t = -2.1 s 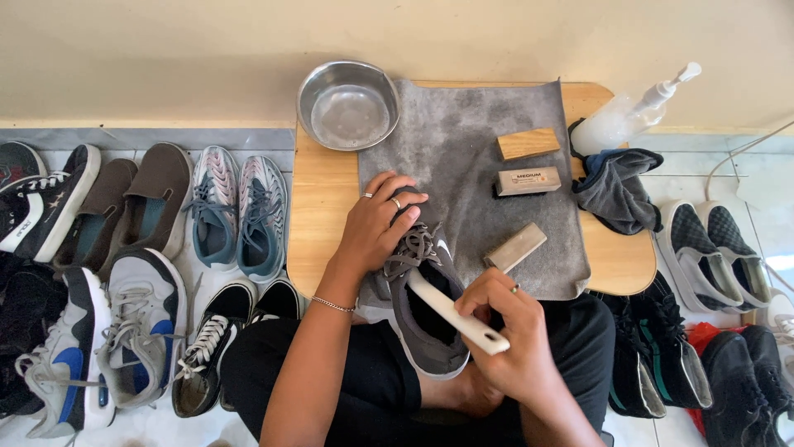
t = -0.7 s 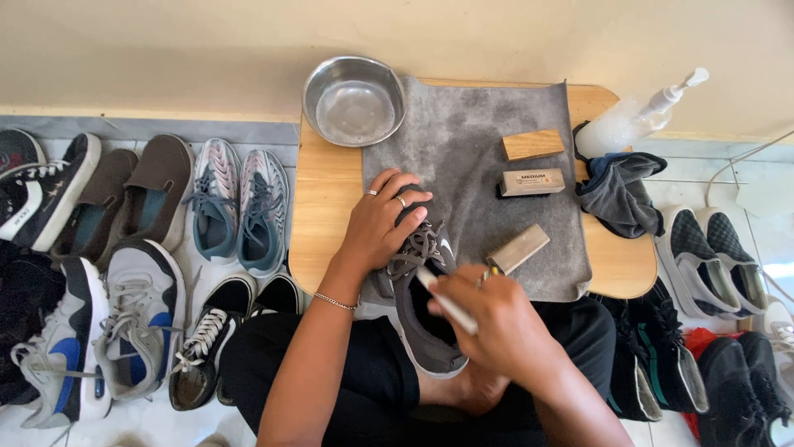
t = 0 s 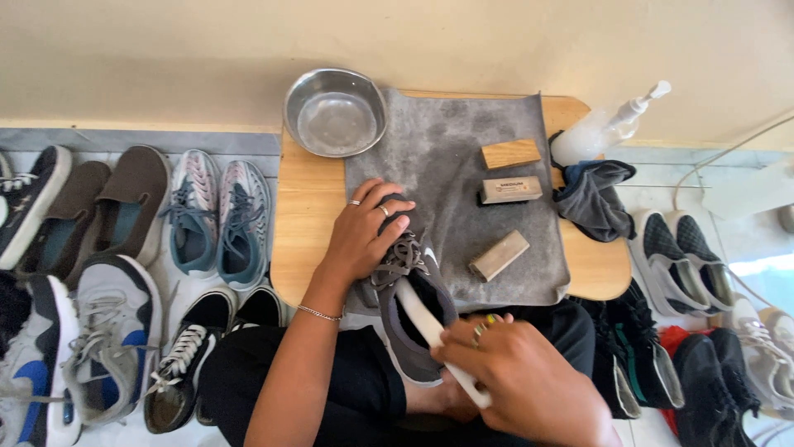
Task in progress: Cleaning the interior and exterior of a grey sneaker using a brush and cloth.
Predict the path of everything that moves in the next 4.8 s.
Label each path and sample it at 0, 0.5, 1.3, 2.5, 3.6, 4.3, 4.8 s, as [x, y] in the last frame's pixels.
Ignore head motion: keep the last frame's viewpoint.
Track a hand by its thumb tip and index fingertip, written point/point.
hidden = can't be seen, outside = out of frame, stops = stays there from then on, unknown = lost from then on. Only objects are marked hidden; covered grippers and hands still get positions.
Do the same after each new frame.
grey Nike sneaker: [406, 288] [409, 286] [412, 294] [409, 292] [337, 257] [342, 254] [341, 250]
white long-handled brush: [438, 338] [437, 298] [610, 379] [548, 336] [437, 151] [367, 109] [368, 115]
left hand: [405, 221]/[412, 210] [406, 218]/[414, 207] [423, 296]/[423, 261] [406, 287]/[416, 279] [358, 248]/[365, 226] [357, 240]/[365, 230] [358, 237]/[365, 225]
right hand: [488, 399]/[439, 357] [449, 309]/[437, 291] [659, 409]/[650, 398] [584, 375]/[576, 354] [489, 155]/[474, 147] [391, 102]/[379, 100] [388, 108]/[377, 105]

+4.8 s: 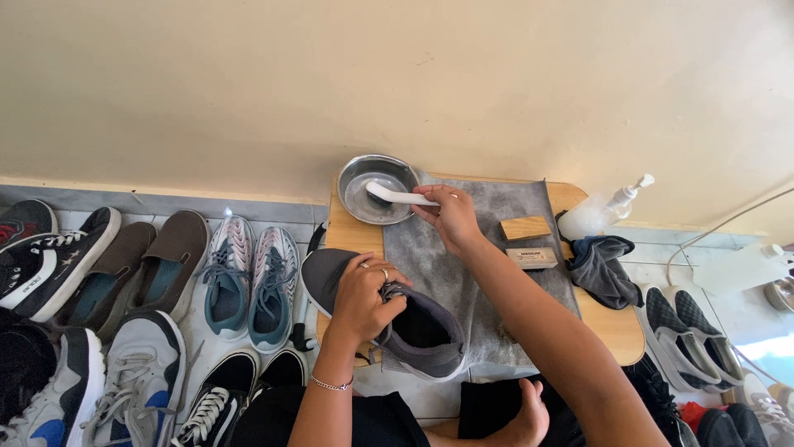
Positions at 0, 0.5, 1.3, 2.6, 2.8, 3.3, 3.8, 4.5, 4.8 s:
grey Nike sneaker: [388, 312] [390, 313] [389, 310] [387, 315] [386, 313] [385, 304] [405, 333] [447, 355] [453, 360]
white long-handled brush: [411, 197] [461, 119] [493, 235] [436, 322] [423, 329] [429, 322] [474, 396] [519, 436] outside
left hand: [405, 300]/[410, 290] [408, 302]/[411, 292] [411, 300]/[412, 288] [410, 299]/[416, 294] [413, 299]/[417, 294] [296, 252]/[296, 249] [347, 330]/[371, 280] [397, 314]/[429, 298] [409, 328]/[438, 312]
right hand: [429, 193]/[418, 190] [509, 130]/[501, 124] [558, 247]/[548, 249] [453, 332]/[450, 320] [436, 346]/[432, 329] [431, 329]/[428, 319] [465, 408]/[472, 392] [523, 428]/[507, 399] [523, 437]/[519, 422]

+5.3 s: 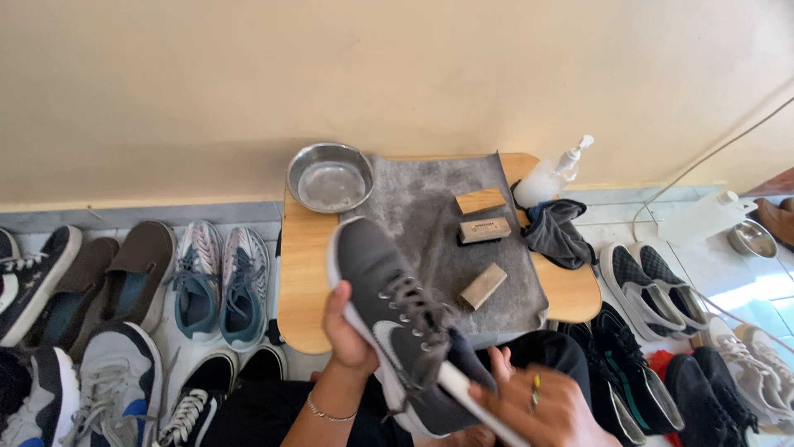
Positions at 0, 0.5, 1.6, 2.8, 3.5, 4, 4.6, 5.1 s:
grey Nike sneaker: [397, 323] [418, 338] [402, 328] [405, 289] [400, 288] [428, 299] [426, 304] [403, 288]
white long-handled brush: [469, 395] [490, 405] [465, 368] [462, 350] [467, 355] [486, 333] [483, 339] [472, 356]
left hand: [341, 288]/[373, 265] [363, 297]/[386, 289] [350, 288]/[375, 274] [373, 293]/[402, 269] [378, 294]/[391, 279] [414, 316]/[428, 284] [412, 324]/[430, 294] [383, 296]/[404, 273]
right hand: [487, 397]/[480, 377] [481, 395]/[474, 381] [476, 371]/[454, 337] [459, 359]/[457, 329] [483, 376]/[467, 355] [485, 339]/[487, 317] [485, 345]/[482, 324] [490, 383]/[467, 342]

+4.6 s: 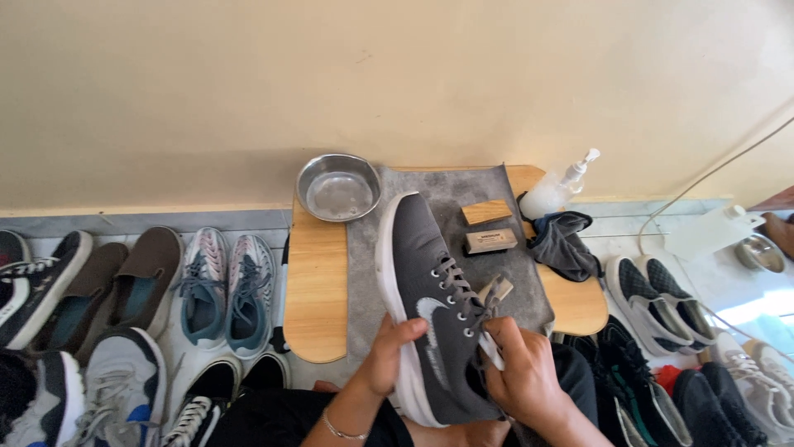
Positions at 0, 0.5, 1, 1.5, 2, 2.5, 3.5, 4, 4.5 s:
grey Nike sneaker: [433, 310] [410, 293] [441, 314] [431, 316] [393, 294] [430, 318] [394, 300] [409, 309] [400, 313]
white long-handled brush: [489, 348] [478, 365] [496, 361] [496, 377] [473, 380] [489, 362] [476, 372] [487, 369] [478, 397]
left hand: [418, 329]/[437, 301] [391, 300]/[412, 278] [423, 337]/[439, 301] [405, 334]/[416, 340] [373, 310]/[387, 301] [415, 332]/[439, 323] [386, 330]/[391, 285] [399, 351]/[398, 292] [389, 349]/[399, 307]
right hand: [491, 354]/[489, 332] [496, 392]/[473, 351] [494, 367]/[496, 345] [502, 398]/[489, 357] [503, 406]/[471, 375] [495, 373]/[484, 348] [474, 383]/[462, 358] [502, 382]/[480, 355] [465, 404]/[464, 372]

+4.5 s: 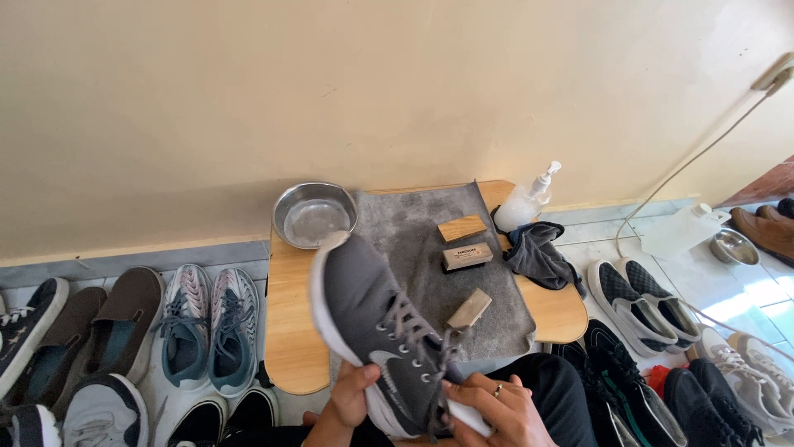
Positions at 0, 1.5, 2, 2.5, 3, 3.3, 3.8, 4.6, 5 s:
grey Nike sneaker: [382, 337] [417, 340] [424, 341] [425, 343] [425, 337] [429, 343] [425, 340] [390, 327] [406, 336]
white long-handled brush: [464, 413] [482, 406] [484, 390] [484, 403] [482, 401] [482, 399] [480, 397] [469, 378] [479, 378]
left hand: [374, 374]/[381, 331] [396, 356]/[418, 332] [405, 357]/[420, 328] [409, 365]/[429, 337] [412, 373]/[417, 330] [418, 375]/[431, 337] [412, 373]/[419, 331] [377, 355]/[388, 321] [395, 369]/[408, 327]
right hand: [453, 422]/[448, 389] [482, 411]/[468, 383] [497, 393]/[492, 383] [483, 391]/[488, 391] [480, 390]/[491, 392] [482, 393]/[487, 385] [476, 392]/[485, 386] [466, 402]/[466, 365] [464, 382]/[472, 368]

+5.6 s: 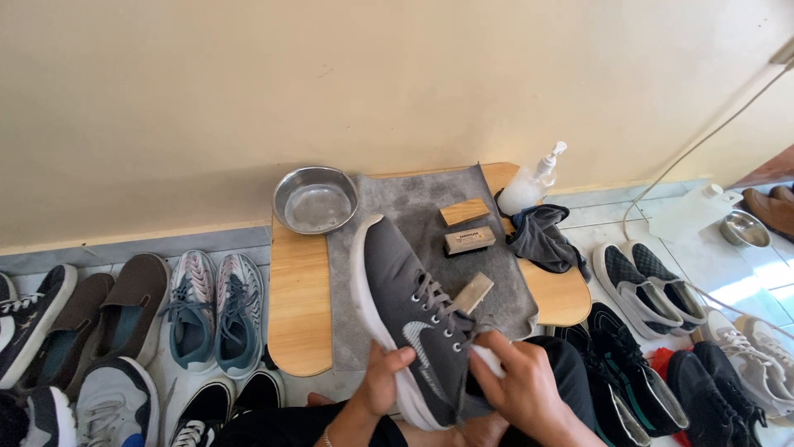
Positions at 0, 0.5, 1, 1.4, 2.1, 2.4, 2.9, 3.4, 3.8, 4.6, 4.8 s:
grey Nike sneaker: [413, 323] [386, 313] [423, 324] [381, 307] [380, 311] [382, 313] [407, 318] [365, 306] [396, 309] [420, 323] [389, 312]
white long-handled brush: [484, 356] [468, 378] [491, 359] [472, 379] [471, 379] [464, 375] [479, 360] [454, 370] [471, 371] [486, 356] [470, 373]
left hand: [408, 358]/[422, 325] [380, 340]/[395, 303] [416, 360]/[432, 323] [391, 347]/[400, 312] [376, 343]/[382, 299] [377, 340]/[389, 303] [399, 348]/[413, 309] [360, 341]/[364, 295] [390, 341]/[405, 309] [411, 356]/[420, 328] [385, 347]/[394, 315]
right hand: [474, 361]/[477, 347] [466, 391]/[461, 380] [477, 362]/[480, 352] [469, 378]/[464, 373] [466, 389]/[458, 381] [464, 389]/[457, 377] [465, 359]/[466, 348] [460, 384]/[457, 372] [465, 381]/[462, 368] [475, 357]/[471, 353] [468, 388]/[464, 365]

